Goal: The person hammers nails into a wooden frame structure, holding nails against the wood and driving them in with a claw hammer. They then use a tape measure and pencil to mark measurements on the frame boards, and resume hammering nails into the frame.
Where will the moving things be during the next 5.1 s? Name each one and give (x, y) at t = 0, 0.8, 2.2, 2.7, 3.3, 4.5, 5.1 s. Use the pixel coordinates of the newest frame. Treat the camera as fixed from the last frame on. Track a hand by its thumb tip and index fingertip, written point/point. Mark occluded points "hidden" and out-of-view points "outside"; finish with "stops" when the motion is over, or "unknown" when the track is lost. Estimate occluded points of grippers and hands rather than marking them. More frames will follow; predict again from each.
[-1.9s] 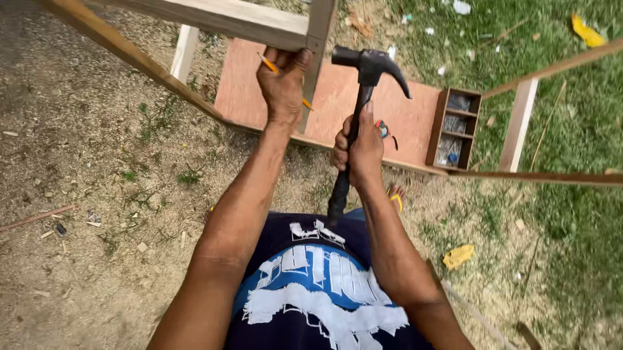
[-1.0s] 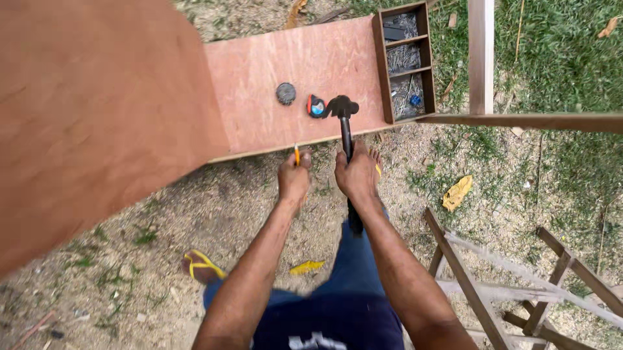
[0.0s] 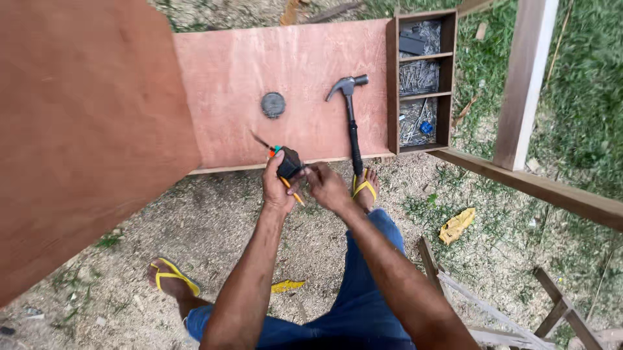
tape measure: (288, 163) (119, 324) outside outside outside outside outside
orange pencil: (291, 191) (197, 199) hidden outside hidden hidden hidden
left hand: (280, 148)/(292, 149) outside/(93, 293) outside outside outside outside outside
right hand: (305, 170)/(309, 169) (236, 220)/(225, 223) unknown

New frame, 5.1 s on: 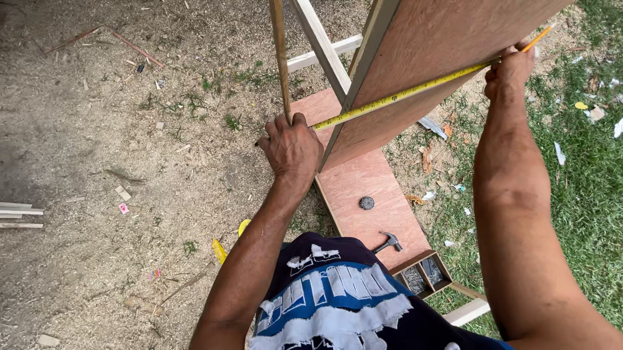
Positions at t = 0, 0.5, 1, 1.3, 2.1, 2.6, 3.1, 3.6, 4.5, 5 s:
tape measure: (296, 134) (289, 148) (242, 189) (215, 169) (320, 121) (308, 134) (287, 160) (274, 175) (278, 124) (245, 67)
orange pencil: (535, 40) (434, 141) hidden hidden (322, 116) (308, 111) (294, 156) (283, 179) (288, 130) (247, 61)
left hand: (309, 132)/(296, 121) (301, 152)/(290, 146) (268, 175)/(262, 181) (243, 162)/(240, 169) (345, 122)/(338, 128) (387, 127)/(380, 128) (374, 140)/(364, 134) (367, 149)/(361, 142) (358, 105)/(346, 110) (271, 66)/(275, 78)
right hand: (510, 39)/(516, 28) (431, 128)/(409, 129) (294, 164)/(288, 158) (275, 154)/(272, 153) (299, 93)/(340, 105) (284, 89)/(322, 116) (270, 132)/(306, 158) (261, 157)/(299, 173) (263, 110)/(302, 128) (220, 46)/(257, 57)

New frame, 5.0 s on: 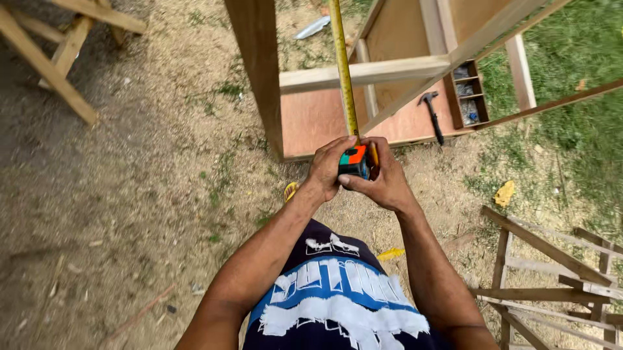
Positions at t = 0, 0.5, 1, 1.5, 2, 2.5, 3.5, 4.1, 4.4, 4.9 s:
tape measure: (355, 163) (284, 249) (217, 227) (244, 151) (248, 135) (257, 140) (240, 170) (254, 174) (255, 176) (252, 171)
orange pencil: (374, 155) (303, 207) (214, 115) (245, 90) (247, 116) (234, 137) (243, 121) (245, 120) (249, 123) (240, 109)
left hand: (352, 138)/(359, 140) (288, 221)/(298, 224) (230, 197)/(238, 204) (270, 129)/(276, 131) (273, 151)/(281, 154) (278, 136)/(286, 152) (265, 138)/(272, 160) (276, 139)/(284, 158) stops
right hand: (344, 179)/(361, 146) (282, 207)/(290, 209) (193, 118)/(208, 118) (233, 80)/(238, 80) (240, 88)/(246, 99) (224, 99)/(239, 112) (248, 108)/(253, 110) (249, 107)/(253, 110) (255, 112)/(256, 113) (247, 99)/(248, 102)

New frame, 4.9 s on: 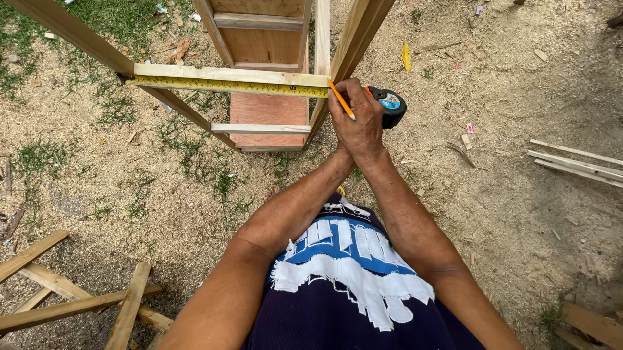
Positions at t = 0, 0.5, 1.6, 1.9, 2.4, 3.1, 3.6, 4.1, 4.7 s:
tape measure: (388, 107) (385, 108) (388, 108) (386, 107) (383, 107) (387, 99) (382, 99) (390, 89) (391, 87)
orange pencil: (341, 99) (343, 106) (347, 103) (344, 103) (342, 103) (343, 94) (341, 95) (344, 84) (351, 81)
left hand: (346, 95)/(362, 90) (345, 95)/(361, 91) (346, 95)/(362, 88) (345, 94)/(361, 87) (342, 92)/(358, 83) (342, 92)/(356, 84) (341, 87)/(354, 78) (346, 68)/(359, 60) (355, 16)/(366, 13)
right hand: (330, 92)/(338, 88) (332, 96)/(335, 86) (337, 95)/(345, 90) (334, 95)/(342, 89) (332, 95)/(339, 89) (334, 88)/(340, 79) (333, 90)/(338, 81) (333, 76)/(341, 64) (342, 70)/(346, 63)

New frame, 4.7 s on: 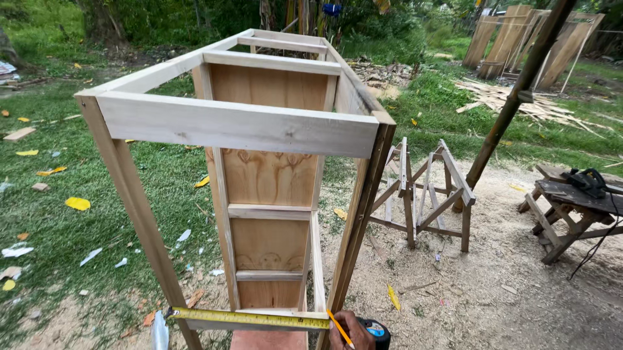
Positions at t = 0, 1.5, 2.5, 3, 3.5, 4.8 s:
tape measure: (374, 333) (375, 339) (374, 341) (373, 343) (374, 345) outside
orange pencil: (341, 330) (342, 339) (343, 344) (341, 346) (340, 348) outside
left hand: (338, 282)/(345, 279) (332, 330)/(335, 317) (357, 340)/(354, 341) (361, 344)/(352, 344) (360, 345)/(352, 346) outside
right hand: (333, 321)/(335, 315) (331, 334)/(336, 327) (336, 342)/(338, 336) (334, 342)/(335, 338) (335, 346)/(335, 339) outside/(359, 347)

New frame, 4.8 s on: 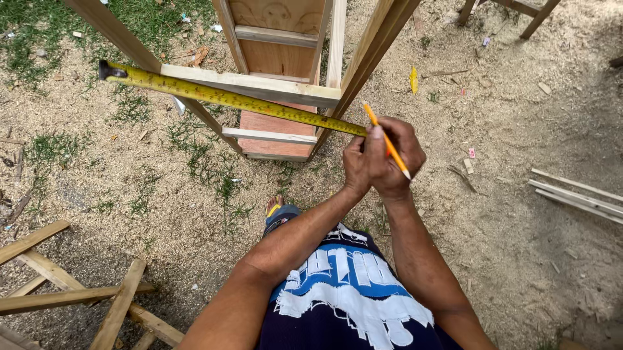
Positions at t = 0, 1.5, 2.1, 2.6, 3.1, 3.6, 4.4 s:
tape measure: (382, 142) (413, 14) outside outside outside stops
orange pencil: (387, 141) outside outside outside outside stops
left hand: (374, 134)/(381, 138) (395, 13)/(405, 15) outside outside outside stops
right hand: (378, 129)/(381, 121) outside outside outside outside stops

